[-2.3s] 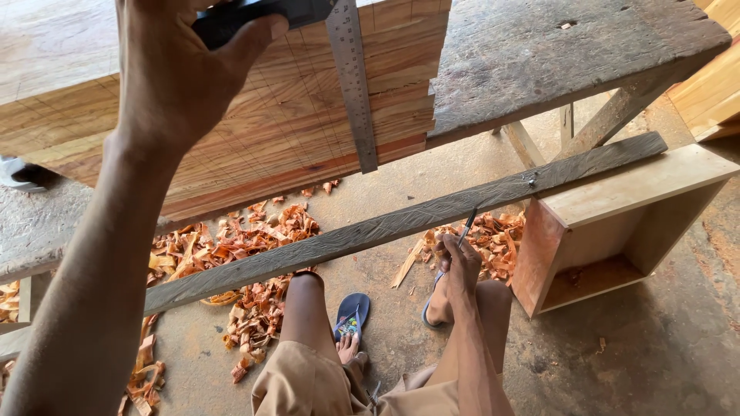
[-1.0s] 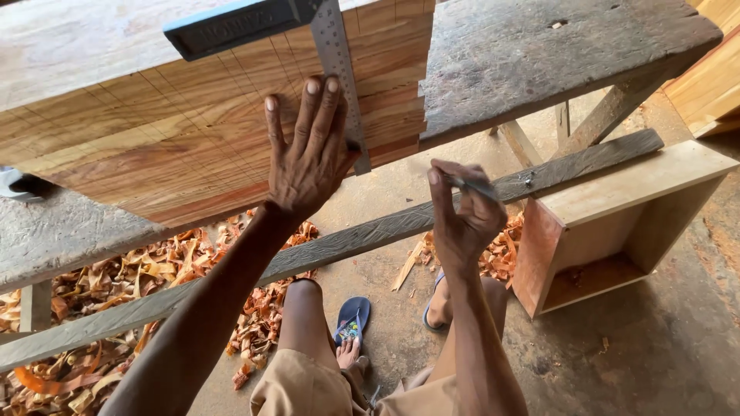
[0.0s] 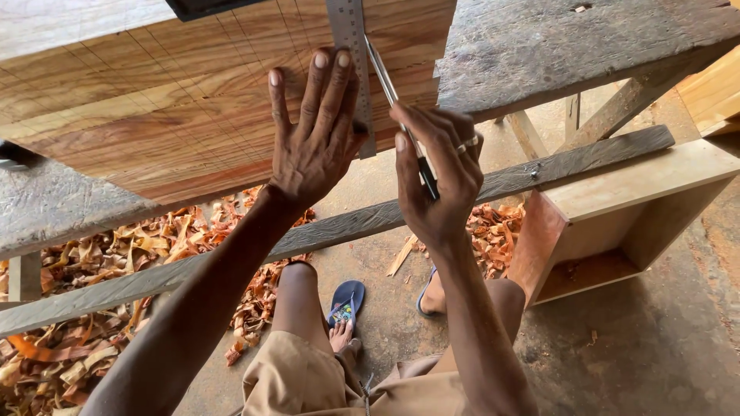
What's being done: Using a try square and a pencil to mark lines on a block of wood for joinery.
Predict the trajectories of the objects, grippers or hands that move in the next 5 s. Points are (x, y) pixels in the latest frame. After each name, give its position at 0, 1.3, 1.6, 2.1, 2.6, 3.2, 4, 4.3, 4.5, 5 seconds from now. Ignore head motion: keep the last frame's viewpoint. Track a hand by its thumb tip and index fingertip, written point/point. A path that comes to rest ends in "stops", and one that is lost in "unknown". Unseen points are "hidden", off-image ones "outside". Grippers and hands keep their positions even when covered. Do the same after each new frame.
try square with dark handle: (348, 28) (347, 23) (349, 23) (339, 15) (336, 29) (347, 27) stops
clear pen with black cap: (400, 116) (394, 75) (395, 163) (406, 217) (446, 233) (456, 235) (462, 235) stops
left hand: (366, 128)/(351, 76) (369, 135)/(348, 81) (371, 135)/(348, 79) (367, 133)/(346, 74) outside outside outside outside stops
right hand: (402, 135)/(401, 111) (393, 101)/(395, 72) (395, 178)/(395, 158) (407, 229)/(404, 212) (445, 236)/(447, 222) (455, 237)/(456, 226) (461, 237)/(460, 228) stops

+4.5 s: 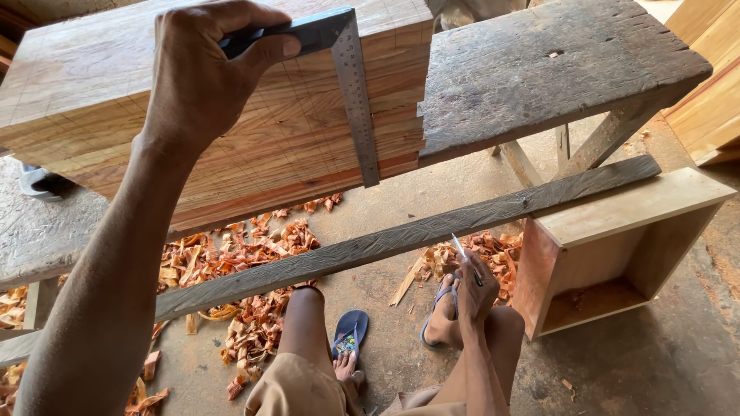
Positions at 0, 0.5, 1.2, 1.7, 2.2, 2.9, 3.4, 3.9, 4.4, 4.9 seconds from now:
try square with dark handle: (349, 69) (352, 68) (353, 69) (351, 63) (353, 60) (359, 62) stops
clear pen with black cap: (467, 259) (467, 259) (468, 260) (471, 260) (472, 261) (449, 162) (444, 113) (484, 278) (496, 279) (495, 276)
right hand: (468, 260)/(466, 251) (468, 260)/(466, 252) (469, 260)/(467, 251) (470, 262)/(470, 252) (471, 261)/(470, 253) (452, 181)/(460, 156) (442, 142)/(443, 111) (484, 282)/(482, 269) (495, 281)/(494, 267) (496, 281)/(495, 267)

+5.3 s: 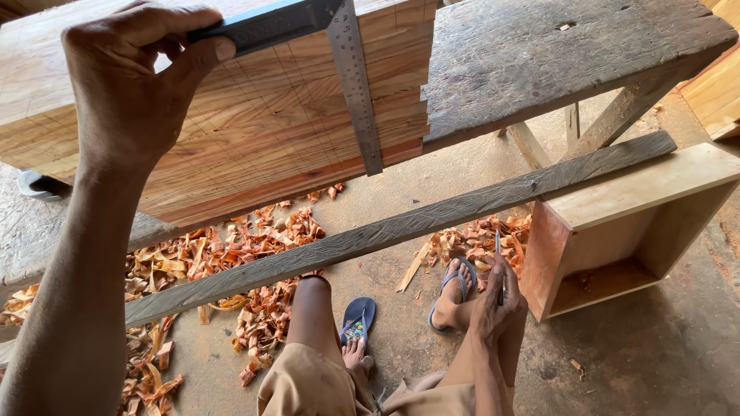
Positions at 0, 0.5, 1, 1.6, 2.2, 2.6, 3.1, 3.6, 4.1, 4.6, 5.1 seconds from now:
clear pen with black cap: (499, 265) (502, 267) (503, 267) (429, 126) (397, 100) (402, 176) (412, 215) (391, 84) (400, 169) (423, 233) (458, 259)
left hand: (217, 50)/(214, 26) (280, 116)/(230, 57) (369, 151)/(355, 82) (366, 143)/(356, 84) (363, 139)/(354, 87) (359, 143)/(352, 89) (351, 145)/(350, 90) (353, 138)/(350, 82) (367, 140)/(353, 80) (370, 146)/(353, 83) (282, 37)/outside
right hand: (500, 268)/(498, 255) (506, 267)/(502, 254) (504, 268)/(501, 254) (431, 147)/(437, 118) (397, 115)/(397, 86) (403, 187)/(401, 169) (409, 221)/(406, 205) (393, 105)/(395, 75) (399, 186)/(402, 162) (423, 240)/(422, 223) (456, 257)/(451, 249)

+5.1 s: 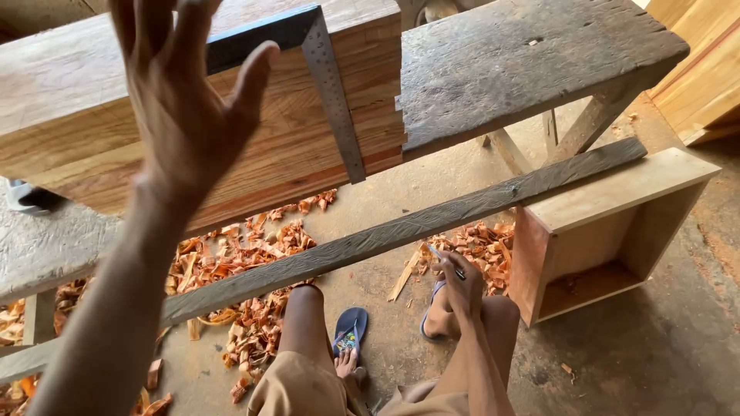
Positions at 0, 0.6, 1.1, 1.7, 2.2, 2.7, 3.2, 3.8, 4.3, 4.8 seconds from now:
try square with dark handle: (324, 66) (337, 60) (345, 58) stops
left hand: (266, 53)/outside (274, 40)/(271, 14) (286, 38)/(282, 12) (287, 36)/(280, 12) (287, 35)/(280, 17) (286, 40)/(281, 20) stops

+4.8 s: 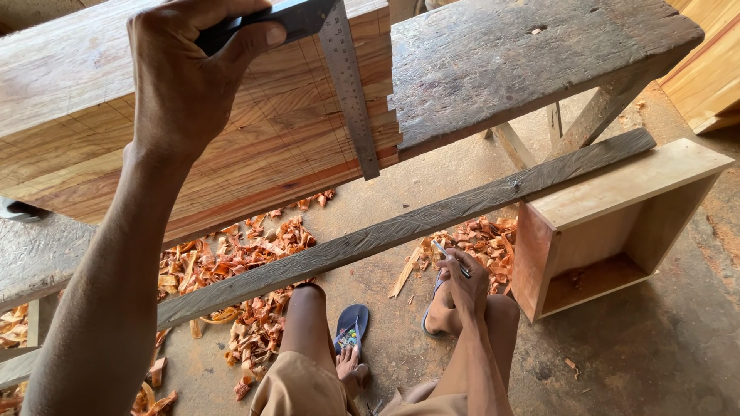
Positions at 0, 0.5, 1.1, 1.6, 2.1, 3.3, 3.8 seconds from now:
clear pen with black cap: (452, 259) (453, 259) (456, 260) (457, 262) (459, 262) (401, 94) (408, 172)
left hand: (273, 36)/(267, 14) (273, 32)/(267, 13) (274, 52)/(246, 2) (365, 139)/(353, 84) (366, 141)/(353, 84) (369, 147)/(360, 91) (364, 147)/(357, 92)
right hand: (451, 256)/(449, 248) (452, 256)/(450, 249) (454, 257)/(452, 249) (456, 257)/(454, 250) (457, 259)/(454, 250) (405, 120)/(407, 82) (409, 185)/(410, 159)

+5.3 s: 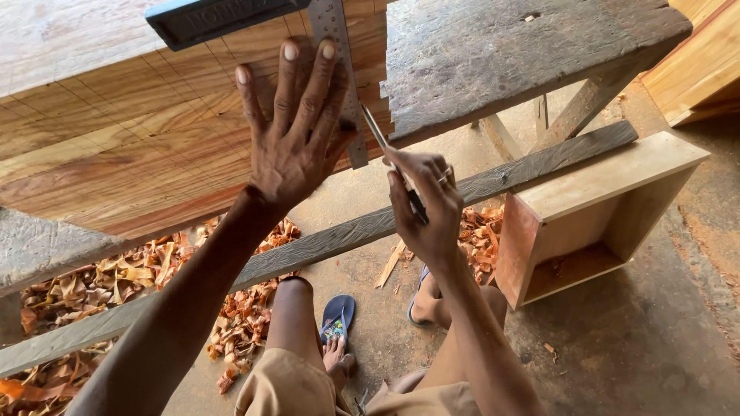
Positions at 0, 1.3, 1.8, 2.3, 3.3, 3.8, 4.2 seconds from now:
try square with dark handle: (330, 28) (325, 29) (329, 27) (325, 27) (333, 35) (343, 33) (358, 31)
clear pen with black cap: (394, 164) (403, 152) (395, 185) (399, 117) (433, 268) (440, 261) (440, 261)
left hand: (345, 136)/(339, 78) (352, 133)/(339, 75) (354, 132)/(341, 73) (355, 128)/(339, 72) (261, 32)/outside (260, 18)/outside (281, 9)/outside
right hand: (392, 173)/(391, 154) (395, 156)/(391, 142) (391, 183)/(389, 173) (392, 109)/(386, 95) (441, 259)/(431, 258) (445, 257)/(436, 256) (446, 257)/(437, 254)

